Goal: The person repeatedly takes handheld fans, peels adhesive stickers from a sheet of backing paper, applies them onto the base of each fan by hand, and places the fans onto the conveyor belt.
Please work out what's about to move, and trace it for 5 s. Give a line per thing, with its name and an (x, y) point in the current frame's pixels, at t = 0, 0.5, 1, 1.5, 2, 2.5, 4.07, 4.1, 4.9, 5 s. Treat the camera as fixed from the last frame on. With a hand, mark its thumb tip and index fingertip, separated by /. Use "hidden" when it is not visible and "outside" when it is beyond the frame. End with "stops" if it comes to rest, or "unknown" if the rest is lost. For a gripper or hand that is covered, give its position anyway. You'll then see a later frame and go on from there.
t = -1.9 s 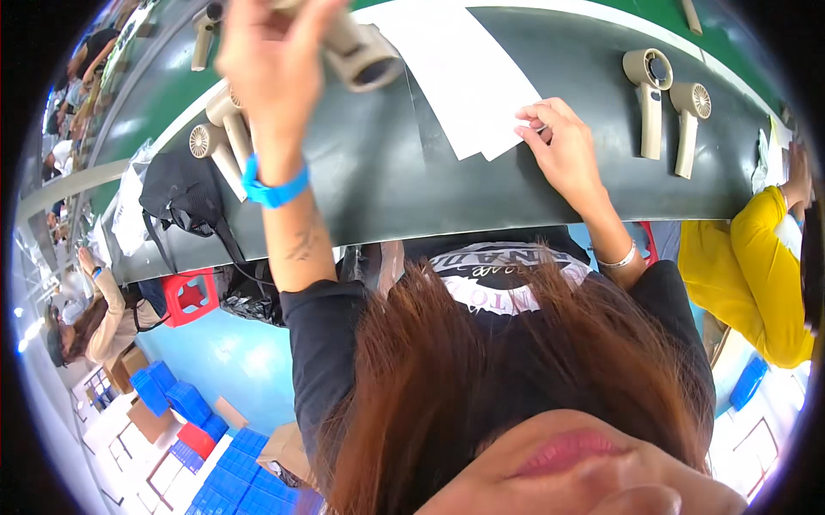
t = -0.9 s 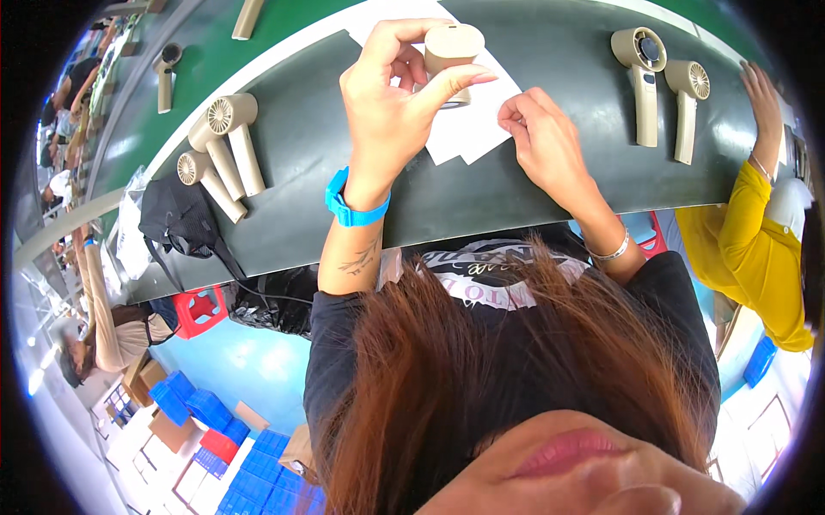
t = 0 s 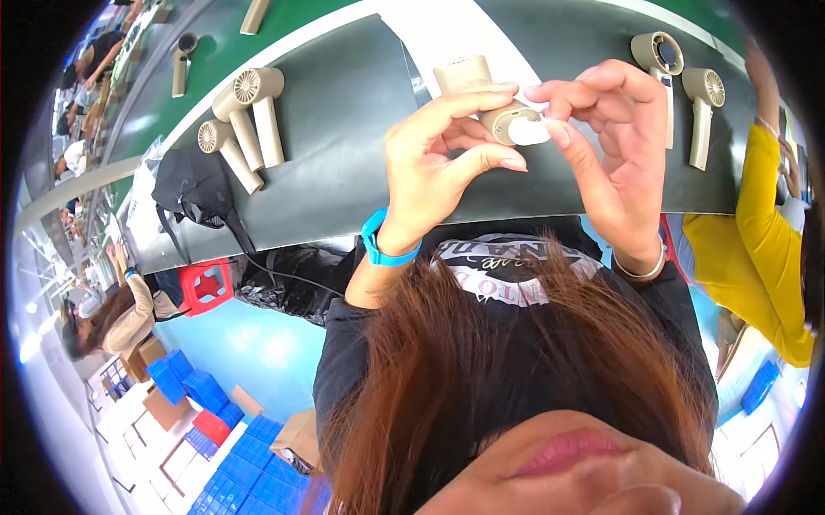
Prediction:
beige handheld fan: (482, 98) (482, 99) (484, 96) (496, 105) (473, 81) outside hidden hidden hidden hidden
beige handheld fan: hidden hidden outside outside outside outside (438, 48) (438, 51) (500, 95) (499, 96)
white oval sticker: (528, 130) (523, 139) (526, 137) (540, 149) (489, 128) hidden hidden hidden hidden hidden
left hand: (511, 148)/(503, 94) (508, 151)/(508, 102) (512, 153)/(511, 102) (532, 162)/(525, 117) (500, 131)/(482, 105) outside (465, 52)/(419, 27) (469, 58)/(417, 32) (527, 155)/(512, 94) (526, 155)/(513, 96)
right hand: (553, 126)/(588, 72) (550, 133)/(579, 85) (551, 134)/(580, 88) (563, 142)/(590, 95) (499, 89)/(468, 81) outside (529, 119)/(530, 116) (538, 116)/(539, 113) (558, 131)/(585, 89) (557, 131)/(584, 90)

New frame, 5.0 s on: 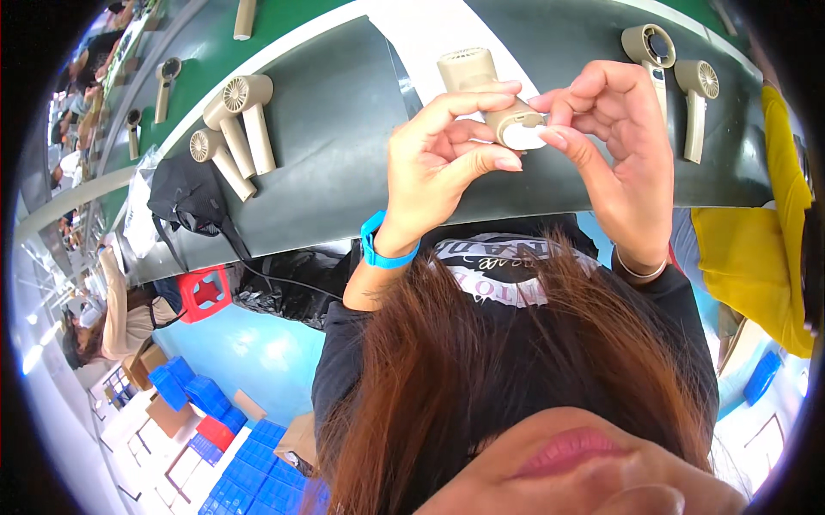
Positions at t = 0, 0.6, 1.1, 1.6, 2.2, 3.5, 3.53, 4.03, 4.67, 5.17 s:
beige handheld fan: hidden hidden hidden hidden hidden outside outside (250, 8) (131, 150) (131, 150)
beige handheld fan: (487, 95) (492, 95) (493, 96) (487, 100) (452, 91) (168, 97) stops
white oval sticker: (523, 135) (527, 138) (527, 138) (515, 137) (463, 113) hidden hidden hidden hidden hidden
white sticker backing sheet: (415, 45) (415, 45) (415, 45) (415, 45) (415, 45) (415, 45) (415, 45) (415, 45) (443, 82) (431, 82)
white sticker sheet: (458, 31) (458, 31) (458, 31) (458, 31) (458, 31) (458, 31) (458, 31) (459, 73) (477, 66) (477, 66)
left hand: (517, 155)/(502, 95) (515, 150)/(512, 102) (521, 155)/(514, 105) (512, 156)/(503, 106) (460, 119)/(443, 89) outside (274, 2)/outside outside (463, 82)/(456, 32) (468, 77)/(460, 28)
right hand: (548, 129)/(574, 87) (553, 131)/(575, 91) (553, 133)/(575, 88) (567, 120)/(580, 68) (499, 104)/(467, 76) outside (513, 0)/outside (508, 117)/(502, 107) (464, 140)/(461, 130) (470, 133)/(467, 129)

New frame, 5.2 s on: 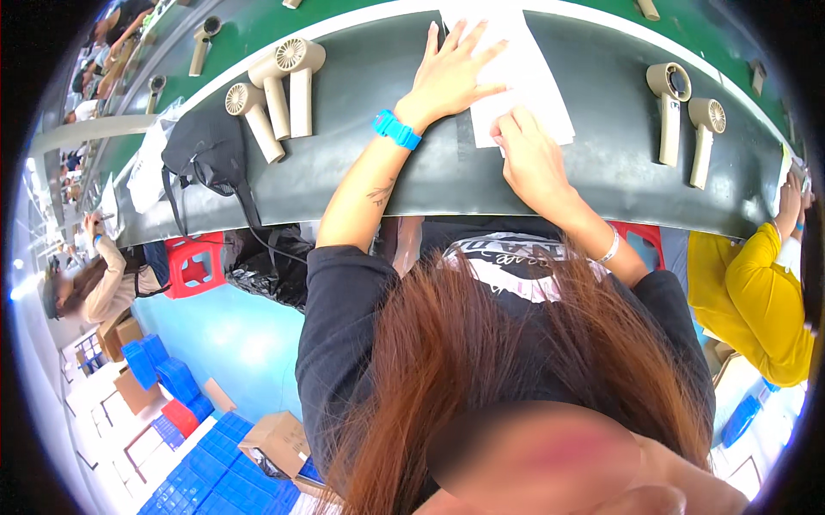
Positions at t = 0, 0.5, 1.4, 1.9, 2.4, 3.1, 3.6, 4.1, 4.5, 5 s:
beige handheld fan: (647, 8) outside outside (535, 64) (486, 95) (492, 98) (495, 96) (496, 98) (493, 99) (502, 101)
white oval sticker: hidden (575, 105) outside outside (527, 132) (522, 137) (524, 138) (523, 139) (522, 143) (532, 145)
white sticker backing sheet: (490, 77) (287, 83) hidden hidden hidden hidden hidden hidden hidden hidden
left hand: (506, 88)/(507, 44) (263, 108)/(246, 94) (177, 261)/(162, 256) (510, 80)/(517, 42) (496, 127)/(498, 91) (510, 150)/(510, 106) (512, 151)/(514, 110) (515, 153)/(517, 111) (511, 144)/(516, 114) (520, 146)/(523, 115)
right hand: (504, 137)/(502, 132) (595, 113)/(595, 101) outside (530, 80)/(600, 26) (547, 134)/(553, 84) (547, 136)/(571, 80) (547, 137)/(573, 84) (544, 137)/(571, 86) (541, 139)/(568, 88) (547, 140)/(576, 88)

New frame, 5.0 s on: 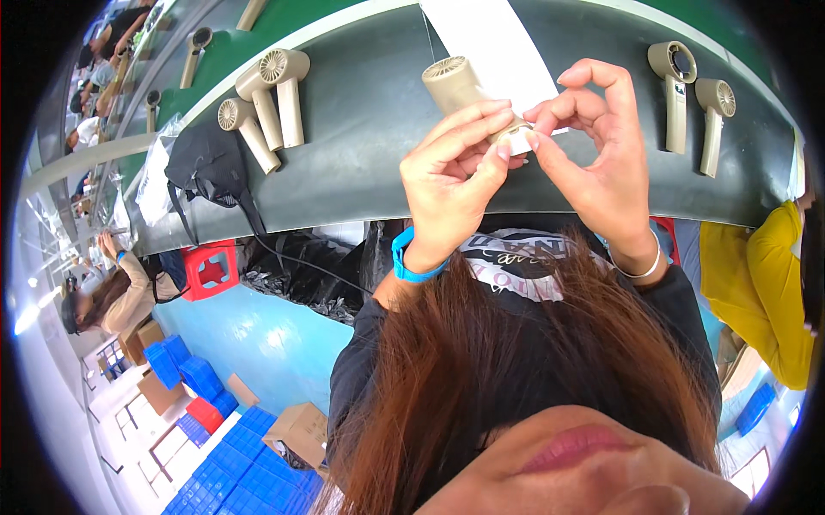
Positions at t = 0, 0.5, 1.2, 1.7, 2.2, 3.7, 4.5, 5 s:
beige handheld fan: (473, 102) (441, 105) (420, 54) outside hidden outside outside outside
beige handheld fan: hidden outside outside outside hidden outside (267, 24) (262, 40)
white oval sticker: (516, 143) (466, 126) (426, 104) hidden hidden hidden hidden hidden
left hand: (504, 144)/(505, 110) (447, 122)/(456, 97) (421, 91)/(413, 79) (461, 79)/(453, 57) (513, 133)/(509, 64) (531, 118)/(531, 75) (446, 58)/(422, 22) (409, 83)/(377, 54)
right hand: (532, 137)/(559, 77) (495, 129)/(471, 81) (455, 79)/(414, 59) outside (562, 97)/(553, 85) unknown

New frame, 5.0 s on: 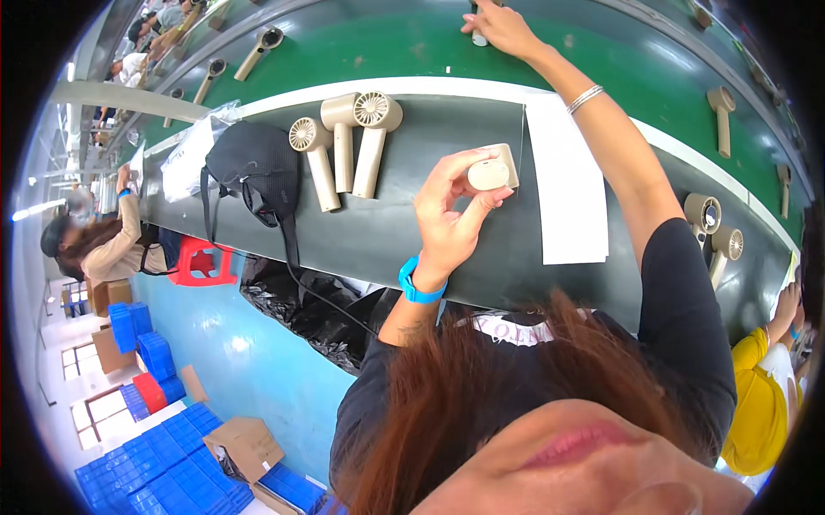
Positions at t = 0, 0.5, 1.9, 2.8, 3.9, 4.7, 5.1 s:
beige handheld fan: (480, 28) hidden hidden (354, 50) stops
beige handheld fan: (494, 170) (566, 228) (626, 278) (652, 303) (572, 46) (554, 80) (544, 100)
white oval sticker: hidden (606, 137) (589, 249) (583, 254) hidden hidden hidden
left hand: (500, 191)/(485, 156) (558, 222)/(561, 189) (573, 254)/(586, 216) (575, 252)/(587, 229) (525, 92)/(535, 60) (569, 194)/(577, 161) (572, 206)/(577, 163)
right hand: (473, 27)/(462, 3) (628, 149)/(630, 125) (604, 253)/(635, 220) (602, 250)/(622, 225) (683, 444)/(679, 490) (600, 227)/(601, 217) (583, 243)/(590, 235)

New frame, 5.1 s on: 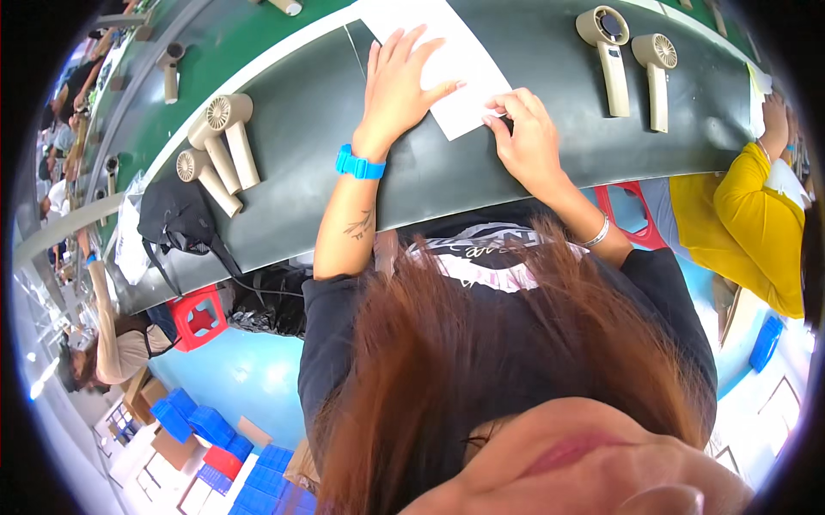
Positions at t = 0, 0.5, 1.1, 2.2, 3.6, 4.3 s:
beige handheld fan: hidden hidden outside (413, 51) stops
white oval sticker: hidden hidden (527, 76) (470, 82) (454, 80) (457, 84)
left hand: (460, 86)/(442, 43) (459, 86)/(441, 42) outside (459, 103)/(439, 52) (451, 102)/(443, 55) (456, 100)/(450, 55)
right hand: (491, 117)/(494, 106) (493, 109)/(494, 104) (546, 85)/(546, 74) (486, 75)/(489, 24) (468, 71)/(497, 23) (473, 70)/(498, 24)

